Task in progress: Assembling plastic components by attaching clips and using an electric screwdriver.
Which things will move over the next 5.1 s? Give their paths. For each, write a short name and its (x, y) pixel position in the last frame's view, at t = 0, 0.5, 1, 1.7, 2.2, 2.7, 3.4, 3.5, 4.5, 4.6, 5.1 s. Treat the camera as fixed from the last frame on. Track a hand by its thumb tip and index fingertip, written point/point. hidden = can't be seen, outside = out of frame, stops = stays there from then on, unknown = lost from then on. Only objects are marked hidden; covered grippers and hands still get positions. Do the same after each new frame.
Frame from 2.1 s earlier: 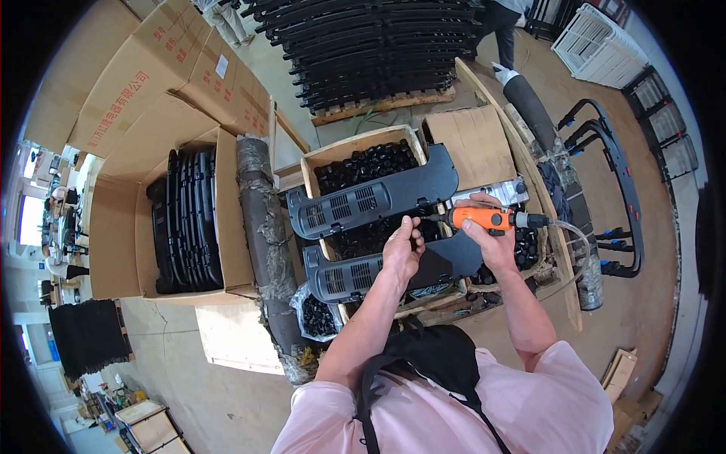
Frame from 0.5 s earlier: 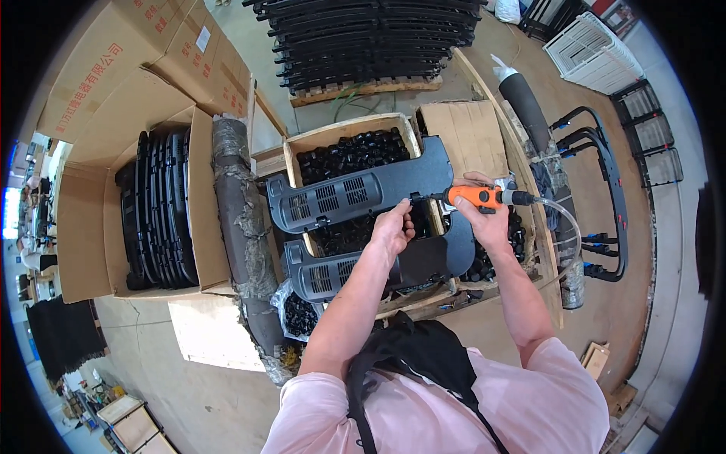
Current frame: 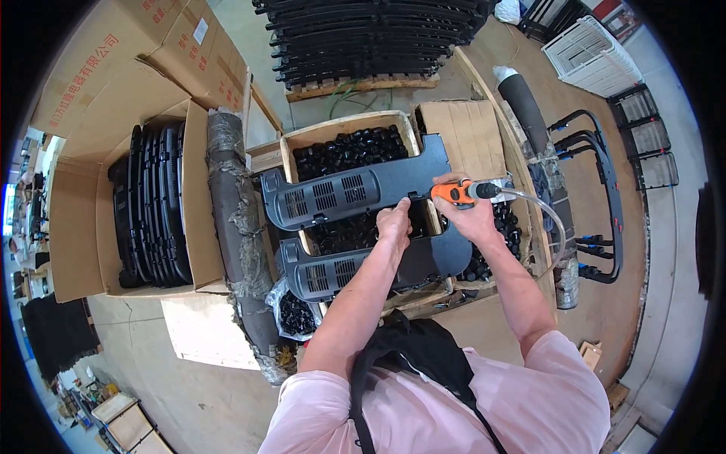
orange power screwdriver: (458, 193) (468, 194) (491, 212) (484, 217) (486, 215) (488, 212) (480, 210) (473, 204) (442, 190) (451, 189) (445, 200)
left hand: (407, 197)/(406, 212) (401, 200)/(403, 210) (406, 203)/(414, 209) (405, 202)/(416, 209) (408, 201)/(418, 206) (408, 200)/(417, 204) (415, 214)/(424, 211) (409, 218)/(415, 213) (381, 195)/(393, 206) (381, 195)/(393, 207) (363, 218)/(368, 216)
right hand: (440, 201)/(442, 185) (445, 204)/(453, 175) (471, 215)/(480, 188) (464, 221)/(472, 194) (468, 217)/(477, 192) (473, 213)/(482, 192) (461, 212)/(473, 188) (456, 206)/(468, 183) (425, 202)/(428, 176) (429, 199)/(432, 170) (428, 208)/(433, 176)

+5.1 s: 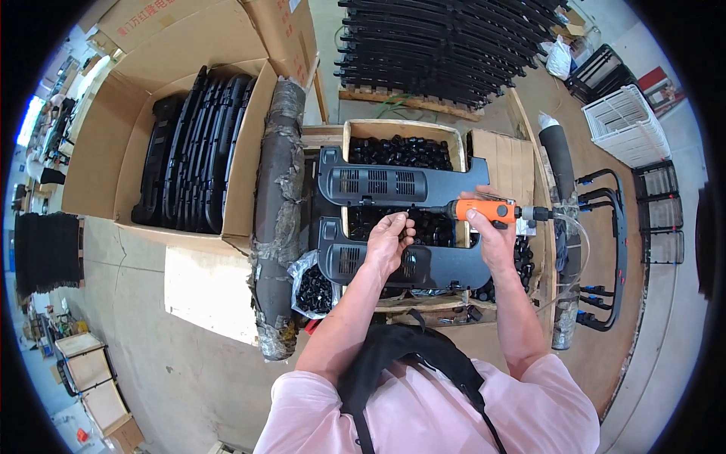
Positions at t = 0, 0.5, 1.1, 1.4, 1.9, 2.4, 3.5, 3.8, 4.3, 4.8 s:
orange power screwdriver: (487, 211) (456, 209) (448, 205) (432, 198) (409, 194) (414, 194) (440, 208) (435, 206) (405, 194) (391, 198)
left hand: (403, 215)/(407, 214) (378, 206)/(394, 207) (384, 208)/(401, 208) (367, 205)/(387, 213) (368, 195)/(387, 210) (368, 194)/(385, 208) (369, 210)/(386, 205) (369, 207)/(390, 203) (386, 198)/(395, 208) (384, 195)/(395, 206)
right hand: (472, 214)/(480, 188) (441, 213)/(447, 186) (428, 211)/(435, 185) (413, 204)/(421, 178) (392, 205)/(394, 184) (394, 202)/(394, 174) (421, 215)/(427, 186) (415, 212)/(422, 184) (387, 202)/(392, 175) (375, 206)/(377, 179)

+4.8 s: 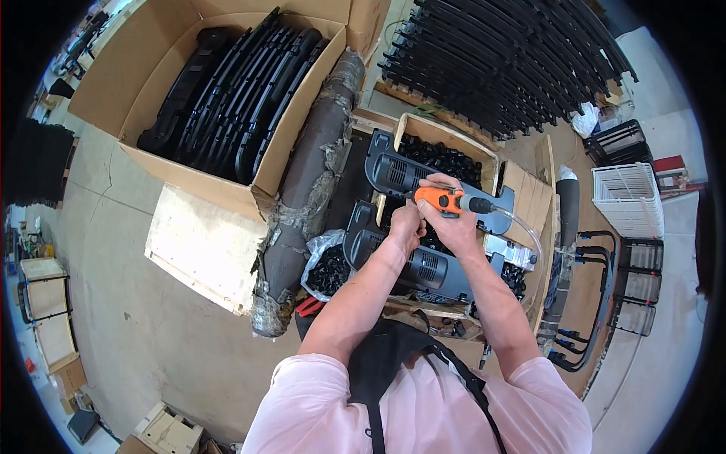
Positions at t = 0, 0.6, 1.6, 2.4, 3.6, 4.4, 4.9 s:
orange power screwdriver: (440, 201) (467, 203) (448, 345) (424, 317) stops
black vented plastic panel: (422, 266) (422, 266) (422, 266) (446, 191) (229, 32) (294, 147) (264, 72)
black vented plastic panel: (432, 182) (432, 182) (432, 182) (434, 196) (242, 39) (308, 142) (252, 81)
left hand: (415, 196)/(423, 209) (409, 189)/(418, 209) (421, 306)/(419, 292) (432, 219)/(456, 176) (234, 65)/(203, 61) (282, 176)/(340, 132) (223, 237)/(216, 217)
right hand: (423, 204)/(432, 179) (444, 206)/(455, 175) (444, 336)/(442, 332) (425, 330)/(418, 331) (429, 341)/(427, 340) (368, 214)/(380, 183) (275, 87)/(269, 89)

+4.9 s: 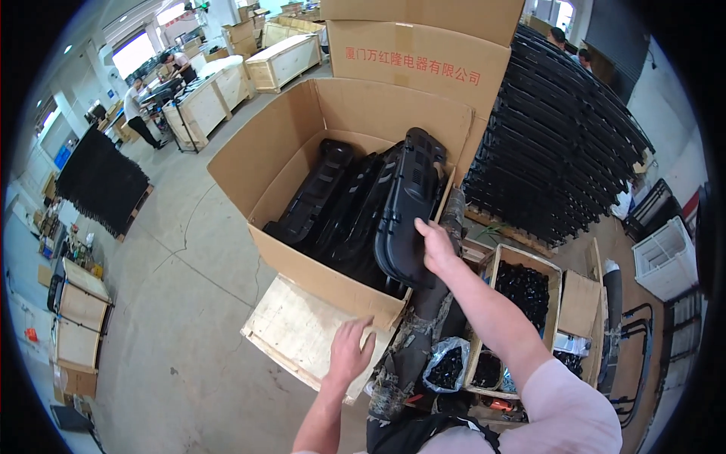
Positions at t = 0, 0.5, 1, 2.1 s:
black vented plastic panel: (397, 209) (377, 204) stops
left hand: (371, 335)/(370, 319) (343, 347)/(344, 336) (380, 345)/(383, 334) (465, 428)/(467, 419)
right hand: (418, 219)/(410, 219) (400, 222)/(399, 228) (419, 257)/(420, 252) (482, 404)/(477, 399)

